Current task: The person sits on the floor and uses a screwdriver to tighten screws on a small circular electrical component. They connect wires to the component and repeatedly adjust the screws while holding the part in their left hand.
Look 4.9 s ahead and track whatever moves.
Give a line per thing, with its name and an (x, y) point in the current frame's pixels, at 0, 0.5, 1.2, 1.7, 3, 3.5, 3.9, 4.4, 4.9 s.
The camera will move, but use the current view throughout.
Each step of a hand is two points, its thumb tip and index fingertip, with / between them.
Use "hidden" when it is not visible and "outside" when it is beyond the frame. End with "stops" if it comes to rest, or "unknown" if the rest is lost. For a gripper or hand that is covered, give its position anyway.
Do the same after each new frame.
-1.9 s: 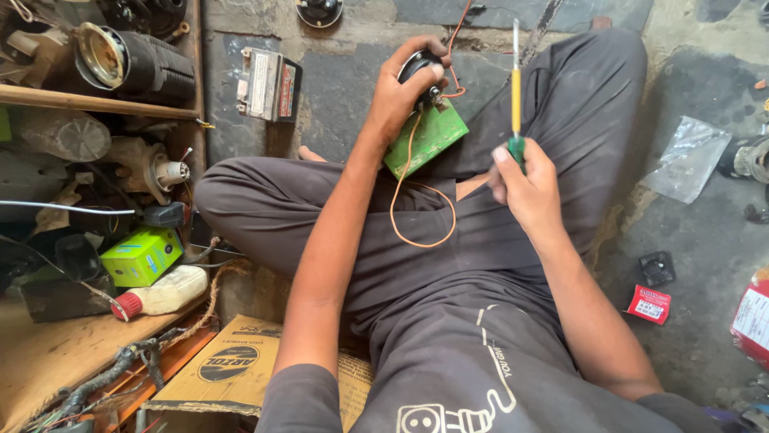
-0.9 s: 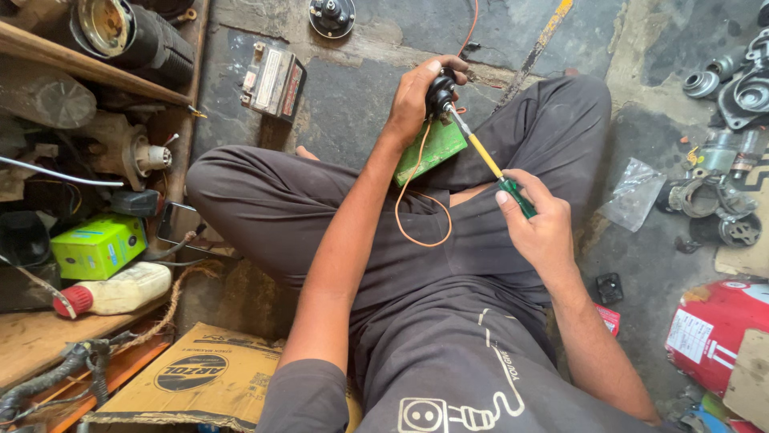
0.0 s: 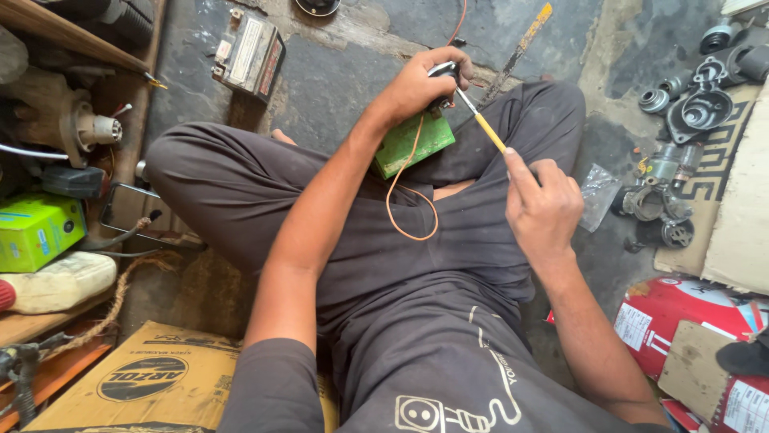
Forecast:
round black horn: (442, 82) (442, 80) (435, 82) (395, 85) (389, 168) (297, 264) (302, 225) (308, 227) (316, 229)
yellow and green screwdriver: (493, 135) (489, 140) (487, 144) (493, 112) (467, 266) stops
red wire: (459, 24) (459, 24) (459, 24) (459, 24) (459, 24) (511, 44) (476, 117) (486, 116) (497, 140)
orange wire: (408, 236) (407, 235) (398, 240) (394, 251) (375, 268) (381, 266) (382, 277) (390, 271) (427, 271)
left hand: (453, 85)/(469, 74) (447, 80)/(463, 75) (440, 85)/(456, 63) (384, 87)/(384, 51) (371, 172)/(373, 132) (313, 236)/(310, 228) (325, 220)/(322, 199) (327, 218)/(301, 206) (458, 194)/(473, 138)
right hand: (511, 175)/(507, 150) (498, 169)/(506, 147) (497, 179)/(501, 156) (456, 164)/(477, 146) (445, 38)/(445, 23) (418, 27)/(415, 20) (490, 42)/(490, 35) (505, 122)/(501, 114) (499, 153)/(485, 128)

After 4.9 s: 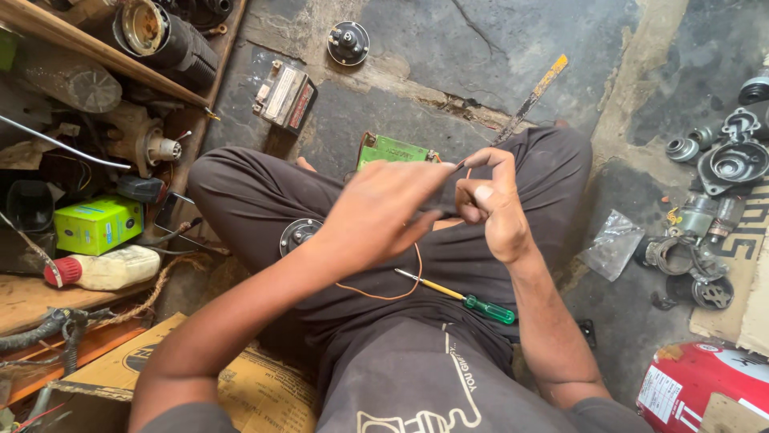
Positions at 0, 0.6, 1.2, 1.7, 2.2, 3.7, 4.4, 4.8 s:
red wire: (467, 176) (474, 170) (438, 162) (455, 159) (467, 153) (481, 149) (461, 158) (433, 149)
left hand: (430, 221)/(440, 172) (439, 242)/(437, 246) (407, 185)/(406, 129) (444, 232)/(441, 222) (445, 223)/(443, 211) (444, 228)/(446, 212) (431, 227)/(432, 216) (427, 220)/(426, 209)
right hand: (482, 189)/(472, 165) (444, 257)/(453, 256) (497, 221)/(469, 236) (461, 229)/(456, 219) (475, 222)/(487, 219) (456, 219)/(462, 213) (457, 223)/(461, 219) (452, 223)/(462, 207)

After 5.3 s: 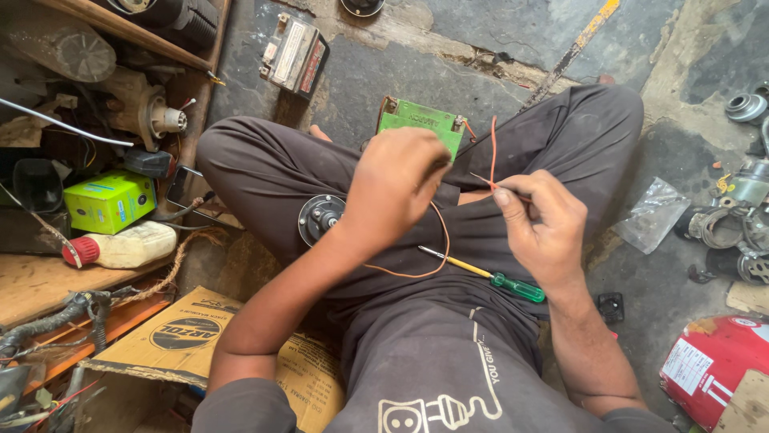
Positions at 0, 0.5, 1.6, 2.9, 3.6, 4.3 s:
round black horn: (322, 220) (322, 220) (414, 181) (442, 186) (453, 195) (437, 200)
red wire: (494, 142) (509, 135) (492, 134) (501, 129) (492, 130) (494, 128)
orange wire: (437, 267) (437, 267) (434, 257) (449, 254) (445, 255) (438, 261)
left hand: (448, 168)/(442, 150) (462, 198)/(463, 182) (428, 210)/(420, 152) (459, 213)/(458, 150) (462, 214)/(463, 168) (451, 216)/(459, 175)
right hand: (499, 189)/(505, 186) (490, 191)/(499, 187) (473, 188)/(477, 183) (480, 179)/(485, 172) (480, 185)/(482, 180) (474, 190)/(481, 170)

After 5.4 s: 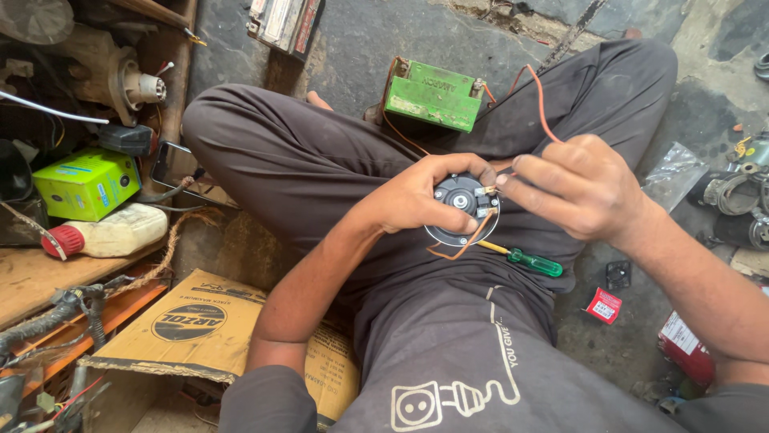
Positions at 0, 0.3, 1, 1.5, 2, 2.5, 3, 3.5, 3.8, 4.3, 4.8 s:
round black horn: (463, 208) (472, 195) (488, 177) (484, 181) (480, 181) (480, 172) (486, 181) (481, 180) (478, 185) (469, 177) (476, 168)
red wire: (540, 99) (524, 100) (513, 104) (535, 109) (517, 103) (522, 104) (523, 110) (522, 108) (524, 106) (521, 104) (521, 96)
orange wire: (449, 256) (452, 255) (461, 243) (456, 247) (456, 245) (463, 243) (461, 245) (459, 246) (460, 245) (459, 245) (450, 239)
left hand: (471, 229)/(491, 192) (479, 219)/(489, 178) (499, 203)/(494, 137) (495, 210)/(494, 149) (493, 208)/(502, 161) (507, 181)/(508, 160) (507, 186)/(507, 164) (501, 183)/(500, 160) (504, 185)/(499, 168) (489, 176)/(485, 162) (465, 145)/(505, 145)
right hand: (528, 198)/(506, 180) (510, 189)/(510, 175) (524, 171)/(532, 156) (541, 184)/(520, 163) (524, 171)/(521, 162) (519, 172)/(515, 170) (522, 175)/(511, 173) (516, 176)/(509, 172) (513, 175)/(504, 170) (504, 174)/(502, 166) (518, 168)/(517, 157)

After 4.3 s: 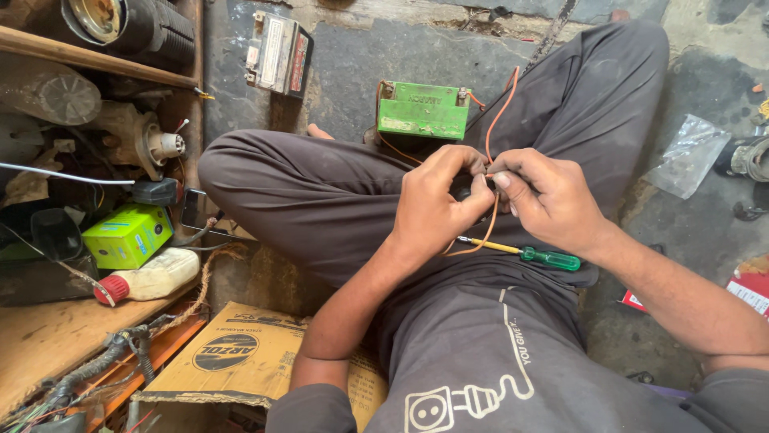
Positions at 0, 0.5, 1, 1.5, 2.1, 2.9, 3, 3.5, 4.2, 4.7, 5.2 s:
round black horn: (464, 184) (470, 174) (472, 190) (463, 181) (473, 191) (466, 182) (465, 174) (441, 77) (423, 96) (436, 98) (439, 103)
yellow and green screwdriver: (515, 250) (515, 250) (515, 250) (515, 250) (515, 250) (515, 250) (515, 250) (515, 250) (516, 251) (527, 254) (529, 151)
red wire: (505, 106) (502, 99) (518, 109) (519, 107) (506, 111) (512, 120) (506, 120) (478, 169) (478, 80) (485, 77) (483, 77)
orange wire: (464, 251) (455, 246) (498, 222) (461, 246) (496, 224) (459, 252) (459, 251) (450, 225) (451, 227) stops
left hand: (483, 180)/(476, 167) (454, 154)/(496, 148) (489, 218)/(483, 163) (478, 204)/(478, 153) (488, 214)/(485, 160) (480, 194)/(481, 153) (468, 193)/(484, 138) (401, 75)/(443, 35) (397, 65)/(444, 44) (416, 63)/(461, 55) (424, 64)/(467, 64)
right hand: (500, 176)/(496, 168) (511, 168)/(508, 158) (520, 180)/(520, 172) (521, 191)/(519, 162) (514, 179)/(520, 168) (503, 181)/(507, 171) (503, 169)/(507, 163) (482, 92)/(476, 107) (561, 287)/(558, 263) (574, 280)/(565, 258) (569, 179)/(570, 149)

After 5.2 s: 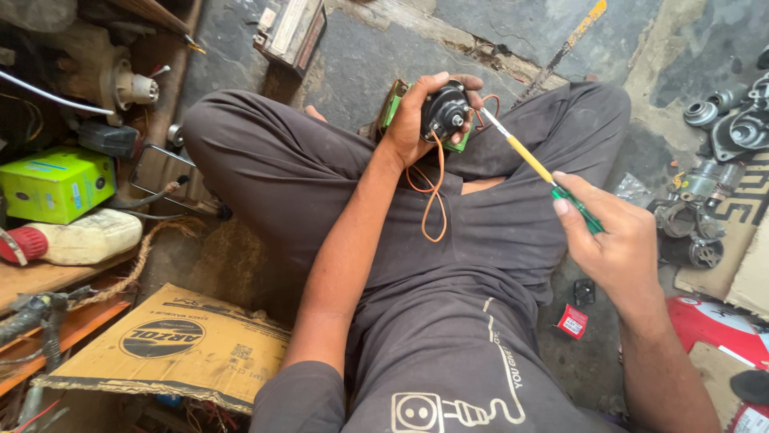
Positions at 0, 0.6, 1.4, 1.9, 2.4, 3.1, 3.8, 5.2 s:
yellow and green screwdriver: (538, 168) (531, 159) (531, 139) (532, 136) (530, 140) (530, 134) (535, 137) (536, 138)
left hand: (442, 74)/(478, 84) (451, 80)/(477, 94) (454, 88)/(470, 97) (453, 95)/(470, 97) (452, 90)/(470, 97) (454, 94)/(470, 101) (451, 93)/(469, 100) (447, 94)/(465, 105)
right hand: (559, 201)/(564, 175) (555, 196)/(548, 167) (578, 169)/(541, 141) (550, 155)/(552, 136) (579, 170)/(545, 145) (571, 166)/(564, 137) (568, 148)/(565, 134) (559, 156)/(559, 137)

